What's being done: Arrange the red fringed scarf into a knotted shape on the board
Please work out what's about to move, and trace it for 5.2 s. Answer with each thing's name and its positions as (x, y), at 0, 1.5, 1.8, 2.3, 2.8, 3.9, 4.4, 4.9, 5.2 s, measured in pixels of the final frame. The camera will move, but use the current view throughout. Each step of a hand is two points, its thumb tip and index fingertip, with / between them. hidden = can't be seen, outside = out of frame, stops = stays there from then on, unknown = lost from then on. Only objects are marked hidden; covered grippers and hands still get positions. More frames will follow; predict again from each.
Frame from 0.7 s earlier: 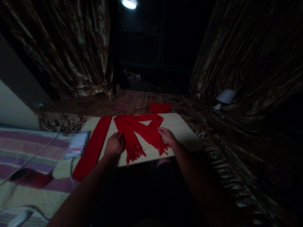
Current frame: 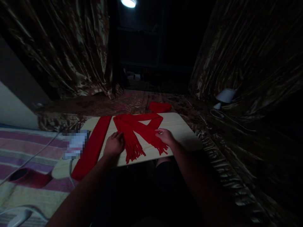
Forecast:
left hand: (123, 138)/(124, 133) (119, 129)/(119, 128) (117, 124)/(117, 122) (118, 121)/(119, 119) (118, 121)/(119, 119) (109, 113)/(110, 115) (121, 120)/(121, 120) unknown
right hand: (156, 134)/(155, 131) (161, 129)/(160, 131) (149, 129)/(148, 131) (147, 131)/(145, 133) (146, 131)/(145, 133) (147, 131)/(145, 133) (147, 131)/(145, 133) (147, 131)/(145, 133) (150, 129)/(148, 129)

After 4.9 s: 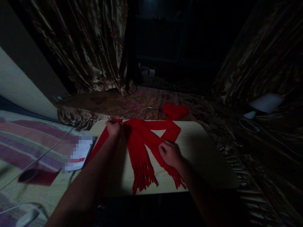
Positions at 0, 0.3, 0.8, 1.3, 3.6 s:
red fringed scarf: (148, 136) (149, 136) (149, 136) (150, 136) (158, 137)
right hand: (161, 148)/(159, 149) (166, 145)/(163, 146) (182, 155)/(179, 155) (180, 155)/(177, 156) (213, 156)/(210, 151)

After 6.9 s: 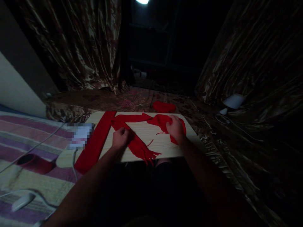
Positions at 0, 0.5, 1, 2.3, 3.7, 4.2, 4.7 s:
left hand: (127, 131)/(128, 134) (126, 132)/(126, 132) (122, 131)/(121, 129) (130, 132)/(126, 128) unknown
right hand: (168, 123)/(169, 118) (137, 141)/(136, 135) (134, 140)/(138, 135) unknown

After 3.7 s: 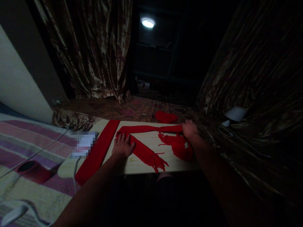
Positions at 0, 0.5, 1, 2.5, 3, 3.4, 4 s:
red fringed scarf: (151, 129) (153, 130) (154, 130) (151, 124) (154, 121) (154, 128) (153, 120)
right hand: (185, 127)/(184, 127) (164, 143)/(161, 140) unknown

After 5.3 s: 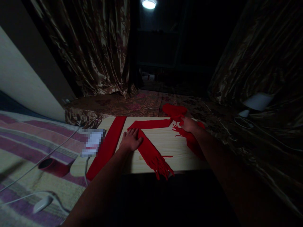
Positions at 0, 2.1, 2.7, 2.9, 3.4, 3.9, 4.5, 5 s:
red fringed scarf: (158, 124) (156, 120) (156, 124) (157, 125) (161, 125) (163, 126) (167, 131) (167, 132)
left hand: (142, 137)/(138, 129) (142, 137)/(137, 128) (142, 137)/(137, 128) (142, 137)/(137, 129) (142, 137)/(137, 128) (142, 137)/(139, 129) (153, 175)/(156, 155) (157, 176)/(157, 155)

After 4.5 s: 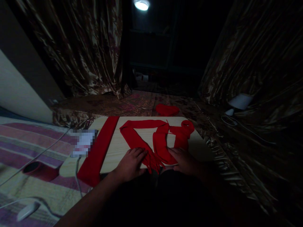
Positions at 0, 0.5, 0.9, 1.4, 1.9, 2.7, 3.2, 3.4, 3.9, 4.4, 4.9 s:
red fringed scarf: (159, 129) (159, 130) (160, 134) (158, 137) (160, 132) (155, 135) (152, 135) (151, 136) (149, 139) (148, 137) (149, 140)
left hand: (145, 171)/(148, 152) (148, 171)/(149, 152) (149, 168)/(148, 151) (146, 159)/(147, 154) (132, 129)/(131, 129) (140, 145)/(141, 137) (139, 152)/(137, 143) (140, 147)/(136, 142) (137, 136)/(137, 135) (139, 129)/(135, 122) (142, 137)/(143, 130)
right hand: (174, 168)/(166, 149) (169, 164)/(165, 148) (165, 149)/(164, 145) (164, 161)/(161, 154) (160, 142)/(158, 140) (139, 156)/(142, 156) (155, 149)/(149, 148) (157, 145)/(152, 143) (162, 133)/(159, 129) (163, 126)/(161, 123) (151, 134)/(147, 130)

